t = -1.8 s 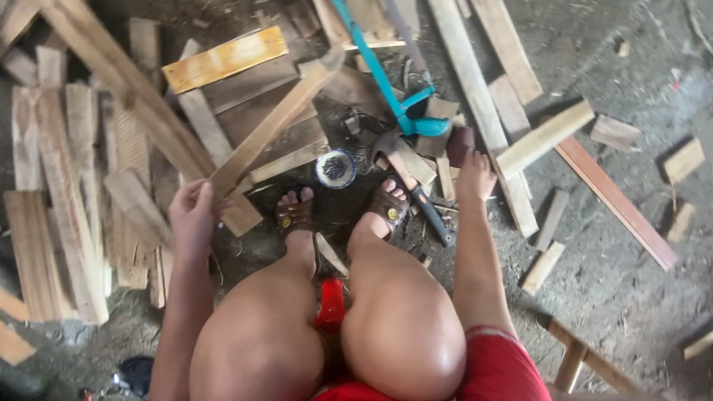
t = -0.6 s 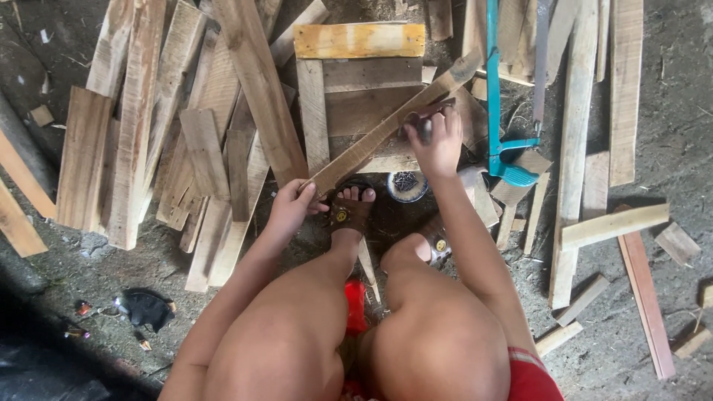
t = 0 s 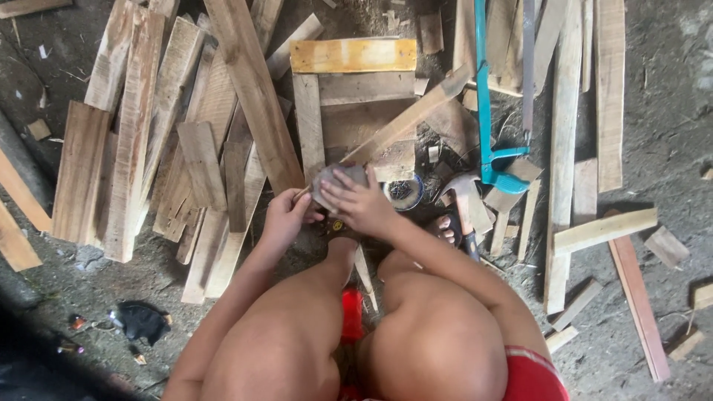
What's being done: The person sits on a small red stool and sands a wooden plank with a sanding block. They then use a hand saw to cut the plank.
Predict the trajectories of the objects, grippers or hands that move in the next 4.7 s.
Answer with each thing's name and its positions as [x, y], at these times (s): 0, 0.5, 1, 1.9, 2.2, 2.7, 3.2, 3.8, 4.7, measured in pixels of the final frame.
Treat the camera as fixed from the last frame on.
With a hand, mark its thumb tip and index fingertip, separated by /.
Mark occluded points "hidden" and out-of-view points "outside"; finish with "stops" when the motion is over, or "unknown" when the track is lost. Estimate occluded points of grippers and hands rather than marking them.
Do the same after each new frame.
narrow brown wooden slat: [388, 134] [391, 136] [383, 144] [390, 159] [388, 160] [403, 166] [400, 165] [363, 155] [367, 158]
long wide wooden plank: [252, 78] [252, 78] [252, 78] [252, 78] [252, 78] [252, 78] [252, 78] [252, 78] [212, 83]
folded sandpaper pad: [338, 184] [351, 163] [412, 104] [437, 121] [439, 118] [406, 135] [448, 129] [447, 167] [458, 210]
left hand: [307, 195]/[313, 194] [310, 200]/[317, 197] [319, 204]/[322, 201] [310, 207]/[316, 185] [296, 189]/[244, 157] [294, 195]/[295, 184] [296, 194]/[295, 184] [275, 191]/[273, 189] [230, 172]/[244, 186]
right hand: [329, 217]/[320, 194] [351, 178]/[334, 164] [408, 120]/[404, 96] [425, 133]/[426, 114] [423, 136]/[426, 115] [397, 162]/[395, 144] [428, 153]/[428, 136] [446, 158]/[453, 165] [466, 197]/[470, 199]

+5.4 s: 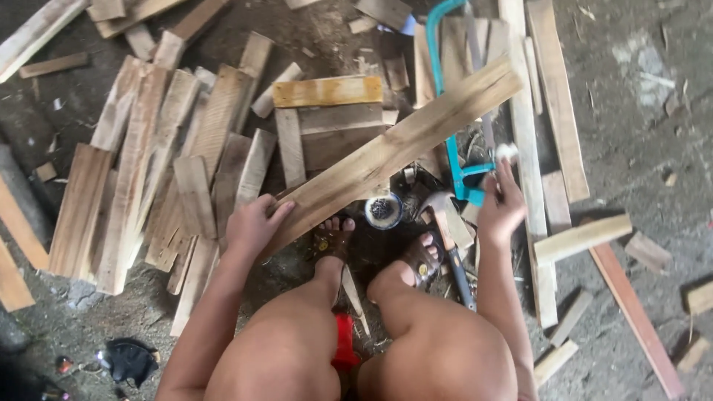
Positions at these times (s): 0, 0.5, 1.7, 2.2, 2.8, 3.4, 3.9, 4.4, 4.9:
long wide wooden plank: [384, 154] [364, 175] [355, 184] [360, 184] [364, 181] [364, 187] [361, 184] [357, 185] [356, 188]
folded sandpaper pad: [504, 162] [380, 165] [448, 131] [412, 144] [366, 174] [406, 152] [401, 155] [386, 163] [399, 148]
left hand: [292, 205]/[280, 212] [296, 206]/[279, 222] [289, 204]/[269, 205] [292, 200]/[271, 205] [290, 198]/[270, 205] [291, 201]/[273, 205] [293, 203]/[273, 208] [297, 202]/[274, 210] [291, 207]/[268, 224]
right hand: [490, 176]/[498, 161] [383, 173]/[378, 154] [447, 154]/[435, 130] [423, 171]/[407, 145] [370, 194]/[346, 179] [397, 176]/[394, 156] [394, 172]/[392, 156] [386, 179]/[373, 162] [397, 167]/[380, 146]

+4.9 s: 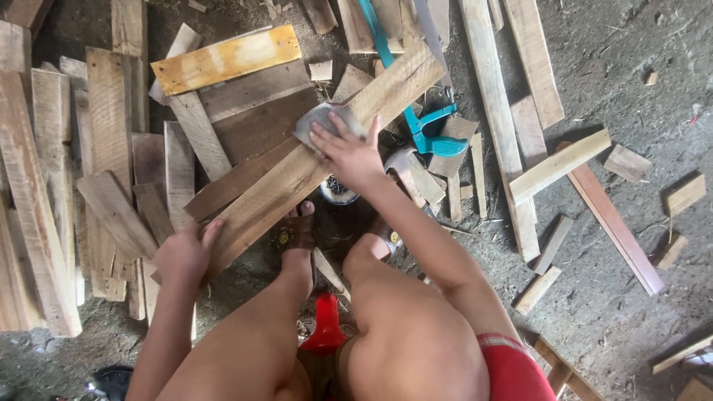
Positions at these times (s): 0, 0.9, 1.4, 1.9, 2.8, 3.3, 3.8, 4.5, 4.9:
long wide wooden plank: [303, 169] [311, 160] [312, 161] [296, 150] [291, 155] [293, 158] [285, 163] [288, 162] [288, 158]
folded sandpaper pad: [326, 127] [410, 51] [412, 79] [445, 50] [314, 138] [429, 61] [422, 67] [356, 107] [451, 52]
left hand: [223, 220]/[204, 244] [245, 244]/[202, 258] [223, 244]/[187, 256] [195, 233]/[162, 249] [194, 229]/[176, 236] [200, 230]/[181, 235] stops
right hand: [330, 149]/[303, 129] [413, 84]/[387, 52] [402, 103]/[393, 79] [426, 84]/[424, 49] [308, 167]/[298, 144] [401, 86]/[406, 57] [401, 90]/[403, 63] [344, 141]/[342, 110] [422, 72]/[433, 48]

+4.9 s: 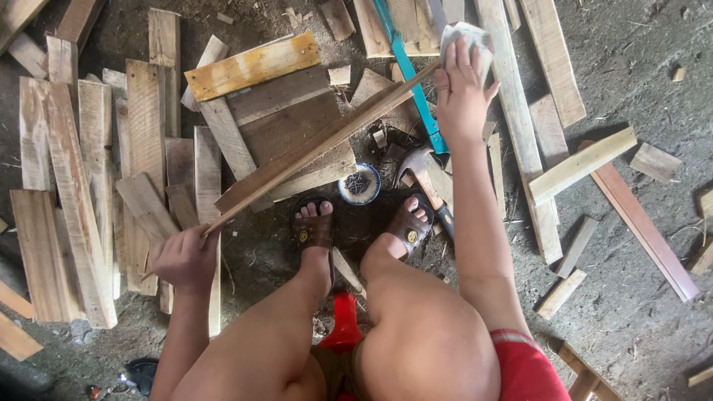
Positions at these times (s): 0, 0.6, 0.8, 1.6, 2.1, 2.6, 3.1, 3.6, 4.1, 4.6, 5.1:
long wide wooden plank: [306, 156] [308, 158] [314, 152] [315, 164] [317, 179] [325, 187] [322, 186] [333, 186] [334, 166] [321, 153] [324, 154]
folded sandpaper pad: [466, 49] [408, 79] [457, 57] [377, 133] [481, 99] [425, 113] [357, 143] [443, 93] [466, 77] [439, 53] [308, 164]
left hand: [220, 222]/[207, 231] [221, 223]/[209, 230] [223, 229]/[211, 233] [221, 235]/[217, 236] [224, 240]/[206, 251] [247, 254]/[250, 276] [254, 252]/[258, 275] [253, 253]/[247, 277] [248, 242]/[228, 253] [235, 228]/[228, 224] [242, 232]/[234, 228]
right hand: [436, 69]/[447, 46] [392, 106]/[389, 78] [442, 74]/[437, 57] [369, 160]/[365, 136] [472, 116]/[480, 90] [398, 134]/[403, 109] [348, 181]/[339, 157] [432, 115]/[425, 96] [461, 101]/[464, 77] [413, 77]/[412, 52] [306, 206]/[289, 185]

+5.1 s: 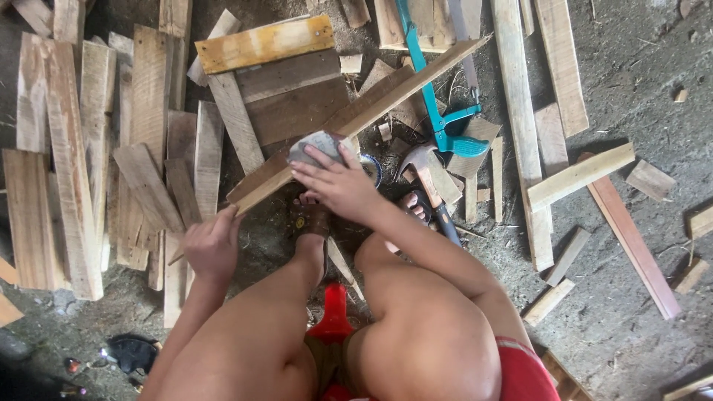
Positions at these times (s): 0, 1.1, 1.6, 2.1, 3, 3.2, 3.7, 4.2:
folded sandpaper pad: [316, 153] [451, 77] [383, 106] [410, 85] [360, 131] [435, 70] [383, 140] [420, 111]
left hand: [244, 215]/[236, 212] [244, 216]/[238, 210] [249, 217]/[240, 214] [245, 219]/[236, 220] [253, 225]/[249, 220] [252, 227]/[249, 221] [256, 228]/[254, 221] [251, 226]/[249, 217]
right hand: [310, 194]/[296, 172] [427, 101]/[425, 78] [355, 133]/[354, 116] [409, 107]/[395, 78] [337, 166]/[336, 138] [417, 87]/[419, 69] [368, 163]/[365, 145] [409, 128]/[397, 110]

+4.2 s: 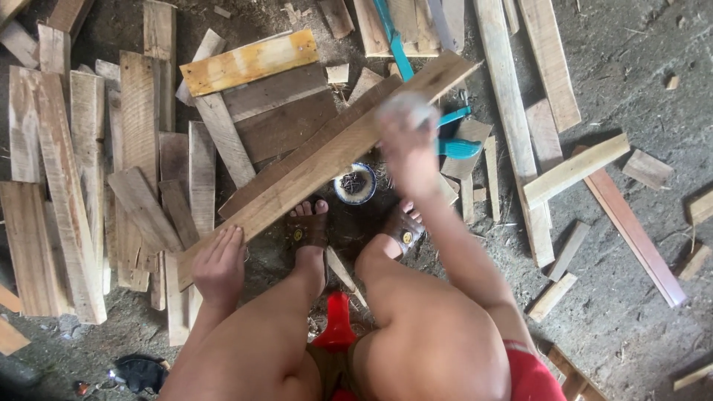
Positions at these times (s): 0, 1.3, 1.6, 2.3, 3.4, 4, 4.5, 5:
long wide wooden plank: [325, 163] [321, 159] [317, 158] [364, 79] [373, 99] [373, 100] [379, 96] [383, 87]
folded sandpaper pad: [405, 115] [368, 117] [449, 62] [447, 69] [378, 93] [407, 100] [373, 119] [321, 176]
left hand: [244, 239]/[241, 231] [237, 231]/[231, 228] [237, 230]/[231, 226] [265, 182]/[259, 177] [281, 218]/[249, 178] [279, 218]/[253, 181] [287, 226]/[258, 187] [288, 226]/[258, 191]
right hand: [396, 133]/[383, 116] [377, 128]/[371, 115] [435, 79]/[426, 58] [474, 53]/[463, 36] [365, 115]/[362, 93] [388, 122]/[386, 96] [366, 143]/[348, 122] [314, 205]/[304, 186]

